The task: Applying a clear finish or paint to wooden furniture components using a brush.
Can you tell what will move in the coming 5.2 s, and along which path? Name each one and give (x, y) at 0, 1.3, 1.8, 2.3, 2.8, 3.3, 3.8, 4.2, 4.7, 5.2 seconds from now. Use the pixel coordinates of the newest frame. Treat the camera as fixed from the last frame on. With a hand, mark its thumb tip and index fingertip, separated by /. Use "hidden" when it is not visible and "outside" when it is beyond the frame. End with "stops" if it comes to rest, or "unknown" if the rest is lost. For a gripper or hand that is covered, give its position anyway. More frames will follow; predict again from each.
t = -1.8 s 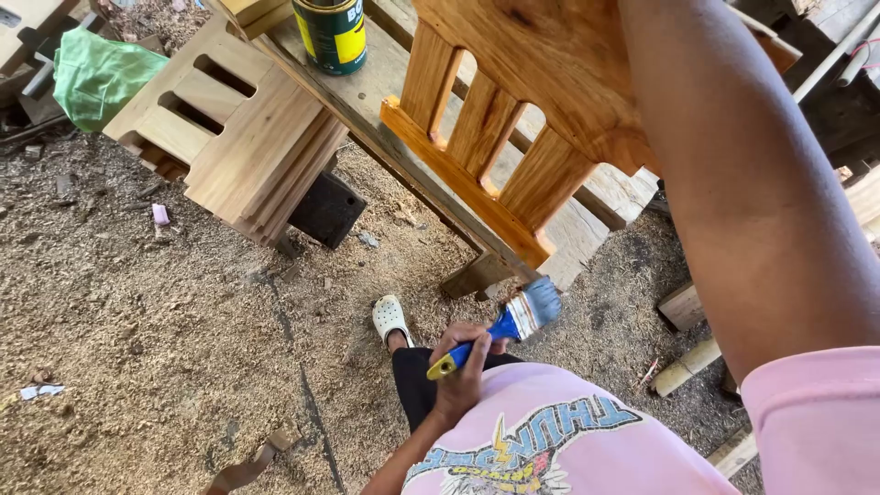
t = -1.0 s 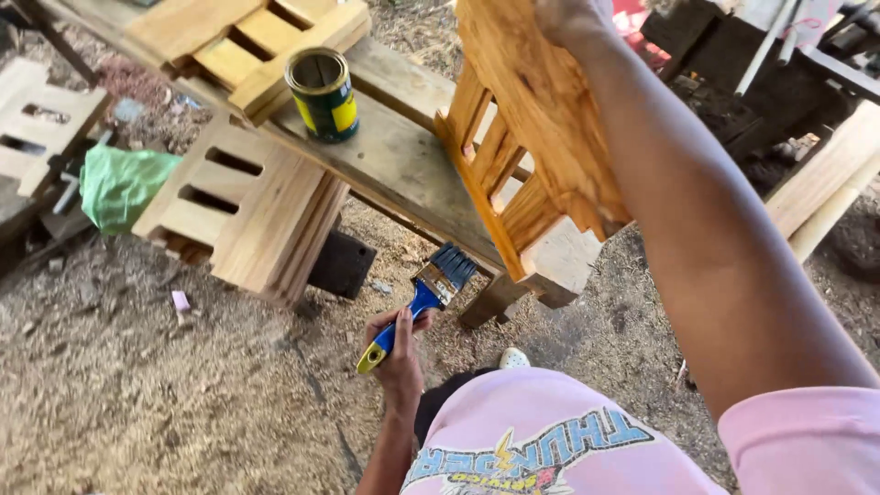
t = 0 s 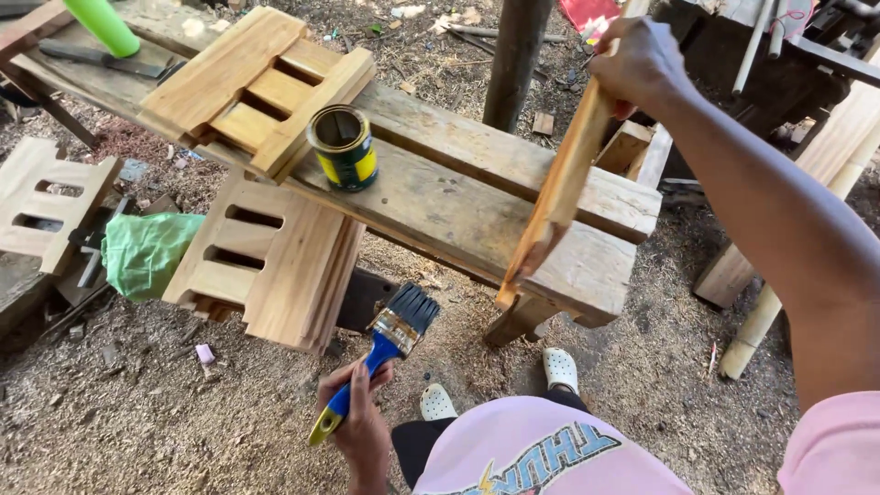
blue and yellow paintbrush: (381, 351) (568, 439) (336, 235) (300, 64) (329, 77) (344, 97) (352, 109) (326, 76) (315, 64) (317, 69)
slotted wooden panel with dark knot: (564, 179) (625, 162) (613, 106) (606, 145) (583, 140) (584, 133) (586, 138) (594, 143) stops
left hand: (358, 365)/(356, 364) (565, 475)/(556, 476) (323, 252)/(316, 255) (288, 43)/(286, 54) (335, 62)/(323, 63) (348, 91)/(344, 95) (354, 90)/(346, 94) (323, 54)/(319, 62) (314, 35)/(309, 44) (321, 52)/(315, 55)
right hand: (596, 63)/(601, 48) (643, 132)/(630, 108) (664, 81)/(668, 44) (639, 114)/(661, 83) (602, 113)/(621, 82) (629, 76)/(620, 68) (624, 96)/(613, 83) (635, 93)/(630, 82) stops

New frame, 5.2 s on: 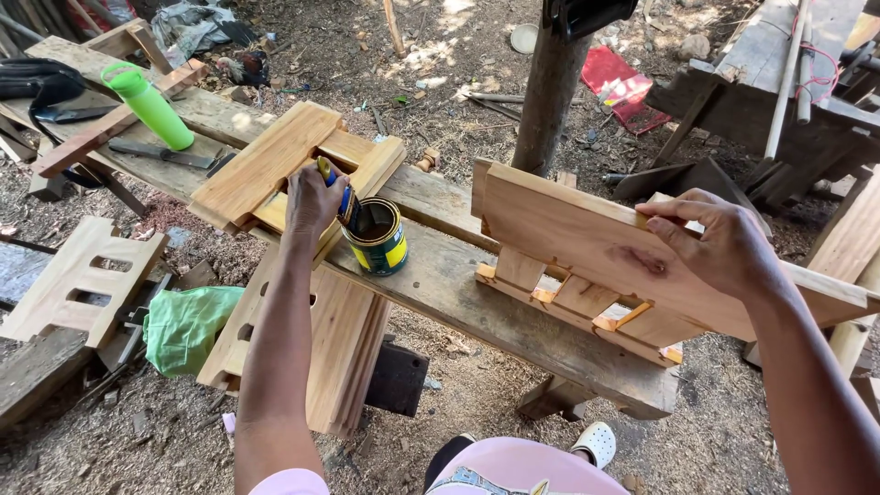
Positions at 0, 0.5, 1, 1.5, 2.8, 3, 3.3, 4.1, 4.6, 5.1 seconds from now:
blue and yellow paintbrush: (341, 191) (319, 212) (384, 245) (588, 269) (572, 222) (442, 204) (602, 278) (620, 320) (445, 243) (456, 253)
slotted wooden panel with dark knot: (616, 264) (629, 260) (622, 250) (643, 252) (638, 247) (632, 241) stops
left hand: (345, 177)/(339, 179) (298, 196)/(295, 200) (355, 262)/(357, 263) (566, 293)/(563, 288) (544, 240)/(540, 237) (452, 215)/(447, 216) (587, 300)/(587, 299) (606, 341)/(611, 339) (451, 256)/(449, 254) (444, 258)/(442, 252)
right hand: (651, 225)/(644, 209) (659, 216)/(651, 201) (674, 177)/(655, 185) (702, 141)/(663, 176) (793, 98)/(680, 132) (789, 99)/(681, 131) (780, 97)/(675, 130) (772, 103)/(676, 130) (770, 110)/(675, 132) (760, 111)/(676, 130)

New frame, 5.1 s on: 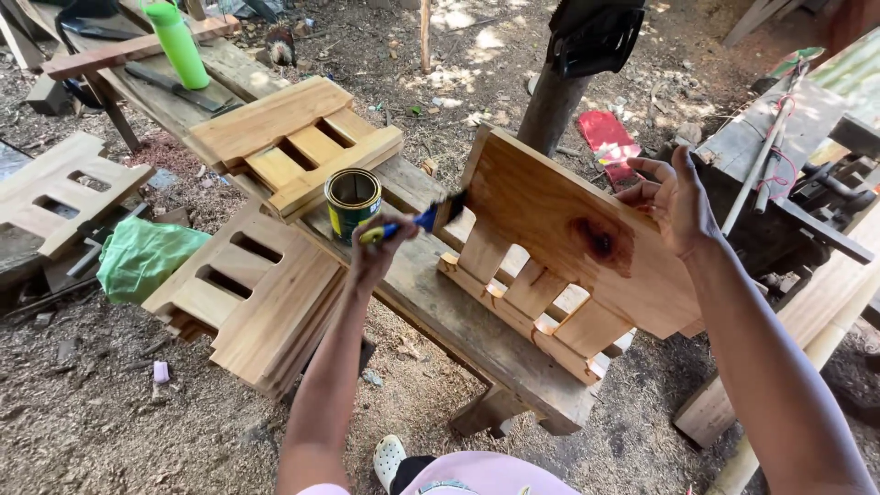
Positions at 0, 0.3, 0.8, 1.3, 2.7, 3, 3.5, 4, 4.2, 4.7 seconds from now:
blue and yellow paintbrush: (421, 220) (452, 183) (440, 256) (560, 329) (452, 228) (433, 214) (449, 214) (414, 182) (423, 196) (435, 236)
left hand: (409, 222)/(409, 217) (440, 195)/(440, 194) (445, 269)/(444, 266) (536, 331)/(539, 332) (431, 236)/(431, 234) (423, 229)/(423, 226) (430, 227)/(430, 226) (414, 202)/(413, 200) (421, 215)/(421, 213) (435, 255)/(436, 252)

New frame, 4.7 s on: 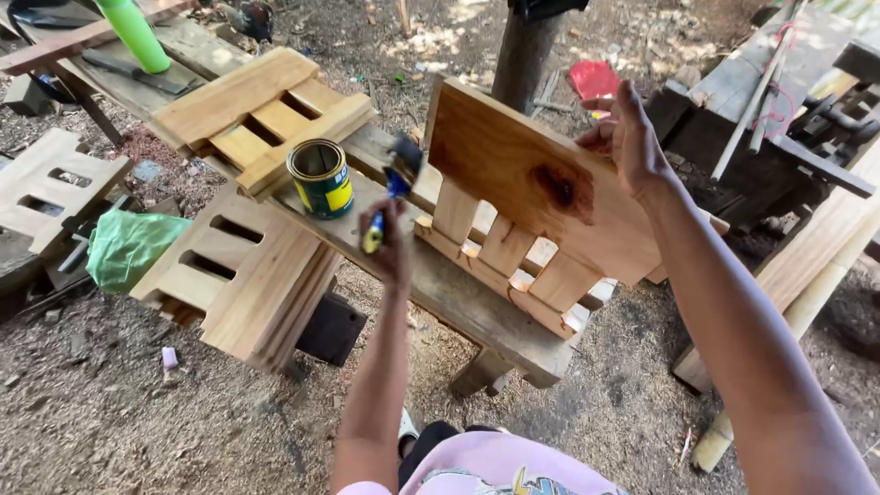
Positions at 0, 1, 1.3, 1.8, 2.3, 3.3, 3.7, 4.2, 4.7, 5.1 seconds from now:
blue and yellow paintbrush: (393, 190) (484, 253) (478, 199) (271, 127) (306, 115) (288, 113) (284, 113) (285, 110) (287, 113) (276, 122)
left hand: (395, 209)/(396, 206) (471, 275)/(471, 268) (467, 223)/(469, 217) (264, 108)/(257, 110) (315, 108)/(305, 104) (288, 92)/(282, 98) (285, 89)/(279, 96) (285, 91)/(281, 90) (292, 101)/(289, 101) (263, 114)/(259, 117)
right hand: (633, 85)/(583, 107) (626, 79)/(573, 111) (624, 84)/(573, 117) (611, 91)/(572, 120) (614, 96)/(577, 127) (610, 97)/(575, 131) (609, 100)/(575, 131) (607, 99)/(573, 133) (603, 94)/(571, 126) (581, 122)/(569, 136)

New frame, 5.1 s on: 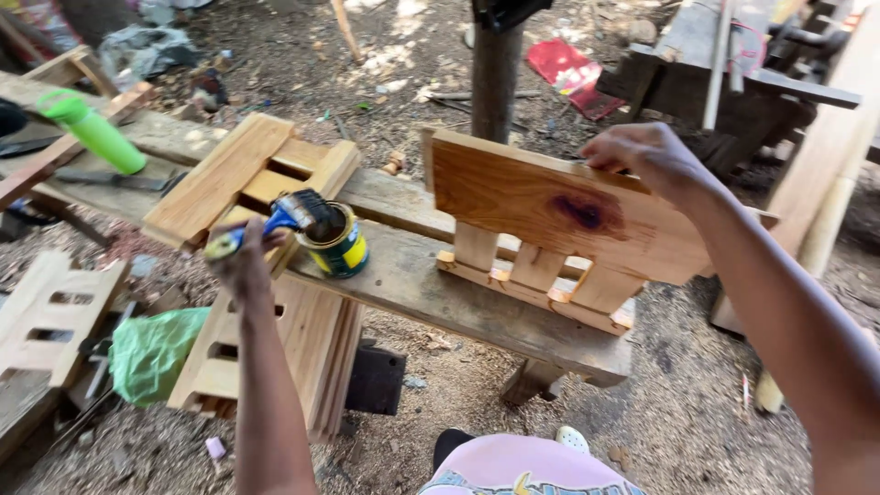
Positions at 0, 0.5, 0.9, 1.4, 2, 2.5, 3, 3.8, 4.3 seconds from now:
blue and yellow paintbrush: (278, 220) (483, 312) (634, 311) (622, 305) (582, 282) (555, 276) (611, 291) (648, 287) (558, 265)
slotted wooden panel with dark knot: (561, 224) (556, 234) (578, 235) (579, 240) (584, 235) (584, 236) (578, 233) (578, 226) (581, 225)
left hand: (262, 217)/(259, 220) (451, 336)/(446, 327) (597, 336)/(592, 324) (632, 339)/(631, 338) (568, 308)/(567, 302) (533, 315)/(538, 314) (583, 317)/(578, 315) (610, 314)/(608, 312) (542, 301)/(538, 302)
right hand: (601, 138)/(587, 150) (574, 184)/(564, 177) (585, 186)/(569, 176) (592, 188)/(571, 177) (588, 180)/(570, 176) (588, 179)/(572, 177) (581, 176)/(568, 176) (584, 164)/(571, 167) (588, 160)/(579, 162)

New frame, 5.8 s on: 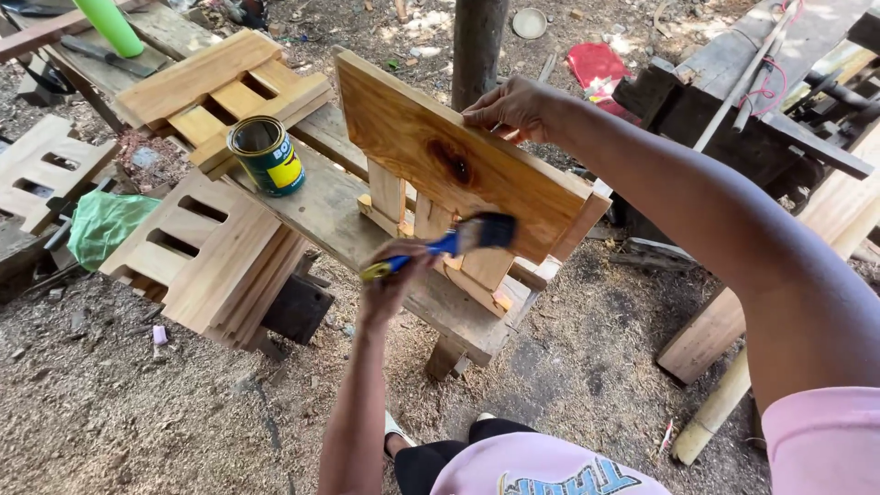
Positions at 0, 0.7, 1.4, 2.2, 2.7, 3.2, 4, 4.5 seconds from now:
blue and yellow paintbrush: (444, 245) (450, 246) (485, 255) (480, 302) (385, 232) (387, 233) (362, 202) (439, 251)
left hand: (426, 264)/(431, 259) (424, 262)/(426, 256) (436, 258)/(439, 252) (466, 319)/(468, 318) (389, 259)/(390, 253) (378, 253)/(379, 247) (358, 227)/(363, 227) (413, 270)/(417, 270)
right hand: (462, 119)/(465, 117) (466, 117)/(467, 115) (466, 110)/(469, 109) (466, 107)/(468, 108) stops

